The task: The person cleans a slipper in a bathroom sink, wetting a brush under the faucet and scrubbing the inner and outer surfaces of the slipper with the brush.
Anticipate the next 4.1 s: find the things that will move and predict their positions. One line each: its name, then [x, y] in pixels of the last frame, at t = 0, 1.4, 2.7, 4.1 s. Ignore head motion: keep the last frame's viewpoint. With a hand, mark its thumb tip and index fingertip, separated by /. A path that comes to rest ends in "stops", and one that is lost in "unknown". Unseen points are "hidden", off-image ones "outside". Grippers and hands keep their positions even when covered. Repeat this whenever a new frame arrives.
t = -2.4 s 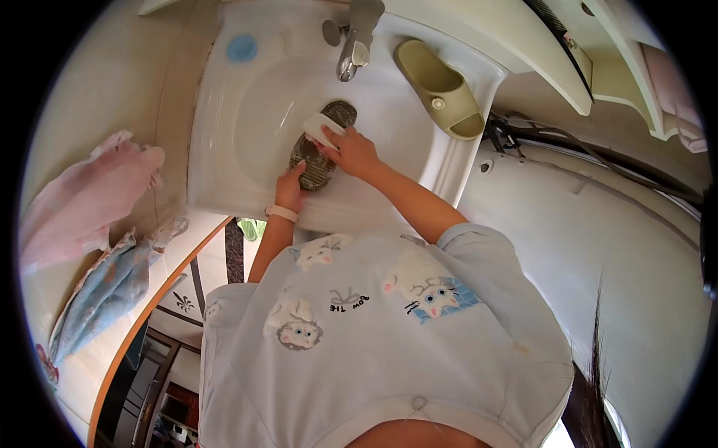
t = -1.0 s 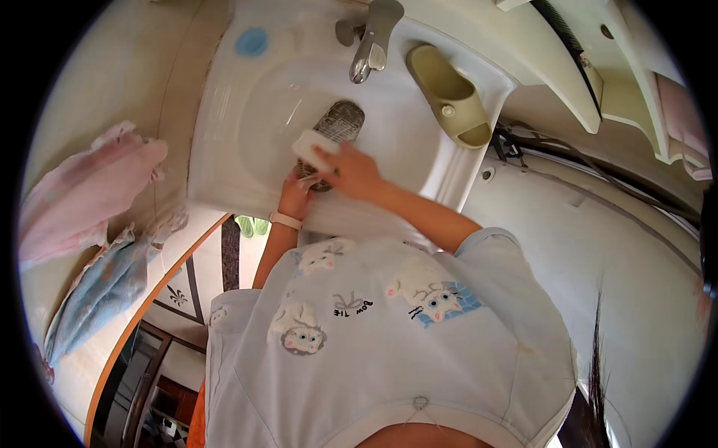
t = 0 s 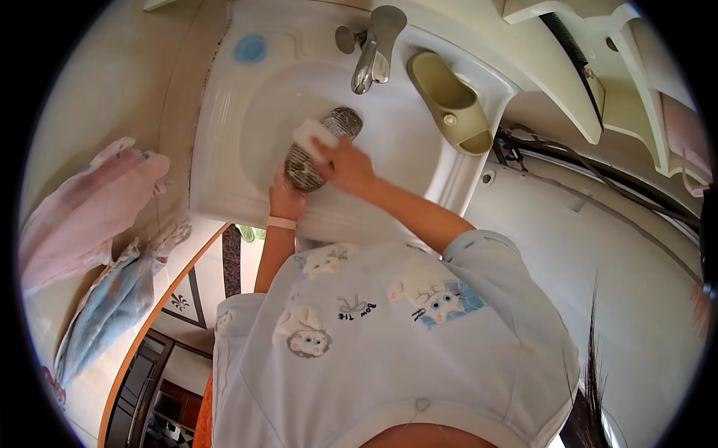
white scrub brush with red bristles: [316, 140] [347, 120] [354, 144] [364, 148]
left hand: [286, 168]/[297, 158] [268, 149]/[285, 154] [332, 162]/[326, 121] [335, 158]/[324, 118]
right hand: [320, 164]/[317, 139] [338, 148]/[339, 125] [351, 170]/[353, 145] [356, 165]/[364, 140]

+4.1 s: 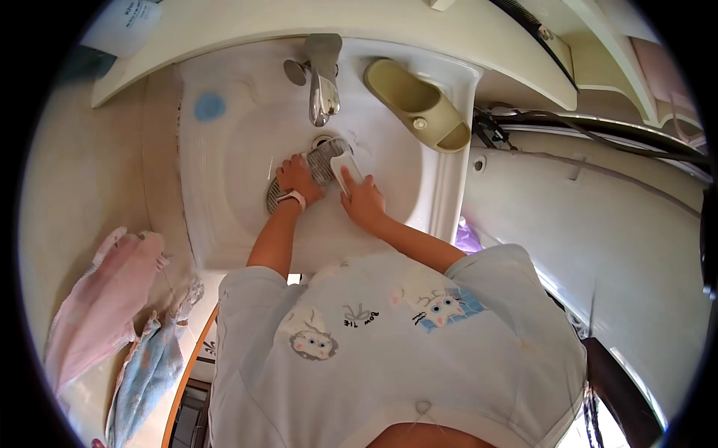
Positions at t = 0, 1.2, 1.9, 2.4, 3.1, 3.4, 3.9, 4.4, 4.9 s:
olive green slipper: [313, 171] [313, 167] [322, 172] [349, 150] [345, 152] [329, 171] stops
white scrub brush with red bristles: [346, 171] [316, 167] [326, 175] [329, 159] [329, 165] [350, 153] [315, 180] [339, 164] [346, 157]
left hand: [320, 188]/[300, 152] [310, 207]/[280, 173] [315, 212]/[285, 177] [302, 218]/[287, 186] [327, 187]/[301, 159] [316, 206]/[286, 171] [317, 209]/[291, 172] stops
right hand: [342, 191]/[343, 164] [322, 191]/[313, 166] [330, 200]/[322, 175] [331, 182]/[327, 155] [332, 186]/[333, 157] [346, 169]/[357, 147] [318, 204]/[313, 176] [340, 187]/[337, 158] [340, 182]/[343, 155]

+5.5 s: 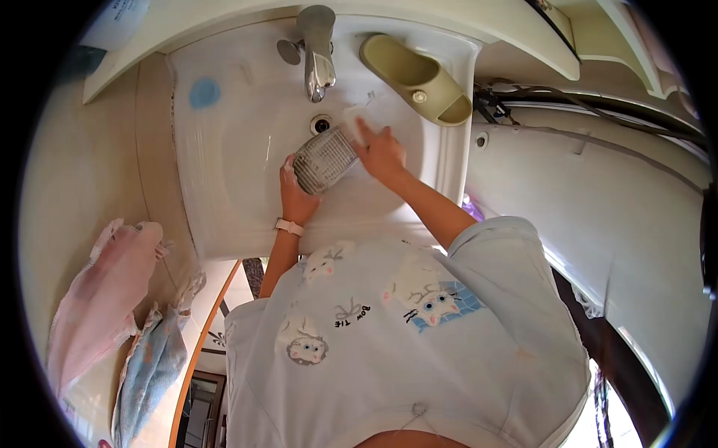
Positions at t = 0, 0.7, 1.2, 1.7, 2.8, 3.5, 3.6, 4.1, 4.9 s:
olive green slipper: [333, 152] [332, 151] [336, 143] [334, 149] [329, 150] [335, 144] [328, 144] [328, 144] [327, 137]
white scrub brush with red bristles: [356, 127] [351, 118] [307, 160] [348, 142] [335, 148] [319, 149] [343, 126] [306, 178] [324, 151]
left hand: [321, 189]/[293, 156] [323, 184]/[278, 144] [327, 186]/[288, 146] [323, 190]/[284, 149] [295, 163]/[299, 153] [273, 168]/[297, 152] [267, 161]/[300, 144] [261, 171]/[302, 153] [300, 161]/[284, 137]
right hand: [353, 148]/[356, 119] [346, 135]/[350, 108] [316, 187]/[311, 153] [349, 166]/[347, 138] [339, 176]/[335, 144] [319, 187]/[313, 153] [335, 152]/[340, 121] [317, 206]/[303, 175] [331, 173]/[324, 145]

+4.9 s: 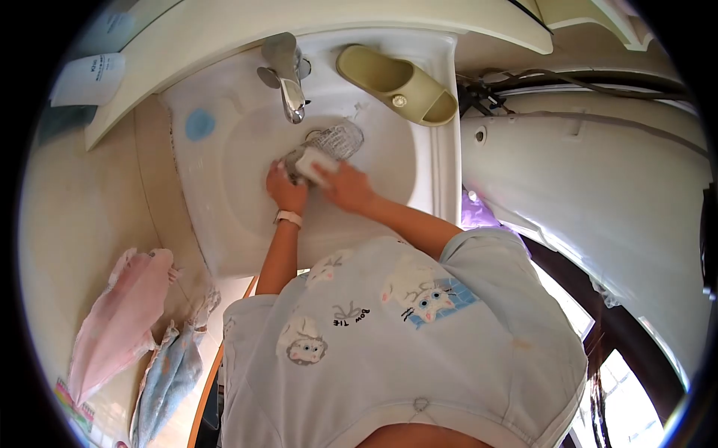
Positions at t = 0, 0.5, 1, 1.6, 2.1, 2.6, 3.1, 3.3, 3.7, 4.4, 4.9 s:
white scrub brush with red bristles: [317, 167] [337, 155] [349, 126] [330, 147] [352, 130] [309, 173] [323, 141] [313, 148] [312, 151] [334, 147] [313, 161]
left hand: [299, 179]/[280, 157] [319, 185]/[296, 146] [319, 183]/[294, 154] [316, 189]/[284, 157] [316, 187]/[284, 156] [315, 185]/[283, 157] stops
right hand: [327, 187]/[317, 161] [343, 180]/[335, 153] [347, 150]/[346, 124] [337, 173]/[326, 146] [348, 152]/[355, 124] [323, 198]/[307, 172] [336, 163]/[325, 136] [323, 172]/[314, 145] [320, 174]/[315, 144] [333, 174]/[333, 145] [324, 182]/[314, 153]

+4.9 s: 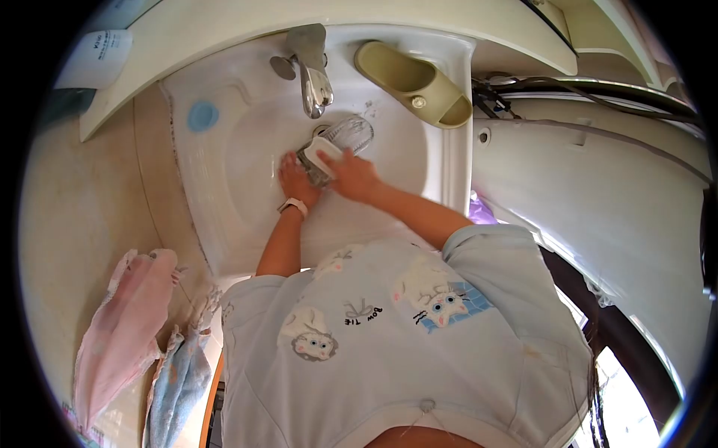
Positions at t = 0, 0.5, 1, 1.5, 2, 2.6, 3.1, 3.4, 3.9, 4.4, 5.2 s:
white scrub brush with red bristles: [323, 157] [342, 137] [390, 145] [408, 185] [415, 196] stops
chrome faucet lever: [312, 60] [312, 60] [312, 60] [312, 60] [311, 50] [310, 43] stops
left hand: [324, 186]/[293, 154] [328, 184]/[292, 151] [329, 179]/[288, 144] [343, 117]/[333, 75] [338, 115]/[330, 100] [331, 110]/[322, 107] [331, 103]/[323, 98] [325, 99]/[322, 94] [308, 106]/[292, 93] [331, 108]/[334, 108] [306, 94]/[304, 97]
right hand: [334, 179]/[324, 149] [343, 166]/[337, 137] [384, 167]/[395, 138] [406, 196]/[413, 169] [424, 188]/[413, 190] [422, 196]/[410, 181] [423, 198]/[411, 184] stops

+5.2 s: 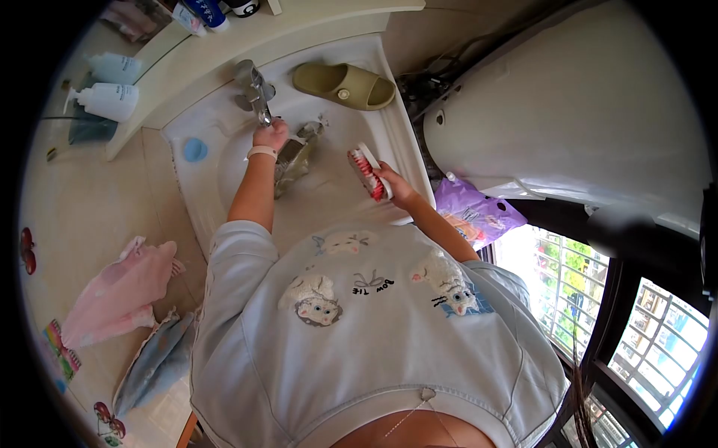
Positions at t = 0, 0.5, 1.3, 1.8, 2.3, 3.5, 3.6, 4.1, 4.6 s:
olive green slipper: [296, 156] [296, 156] [291, 159] [263, 176] [281, 164] [280, 152] [282, 153] [272, 156] [298, 147]
left hand: [265, 119]/[265, 121] [283, 110]/[284, 118] [271, 181]/[267, 175] [241, 196]/[235, 189] [256, 173]/[255, 165] [272, 133]/[260, 131] [273, 133]/[259, 132] [273, 161]/[256, 143] [281, 151]/[284, 122]

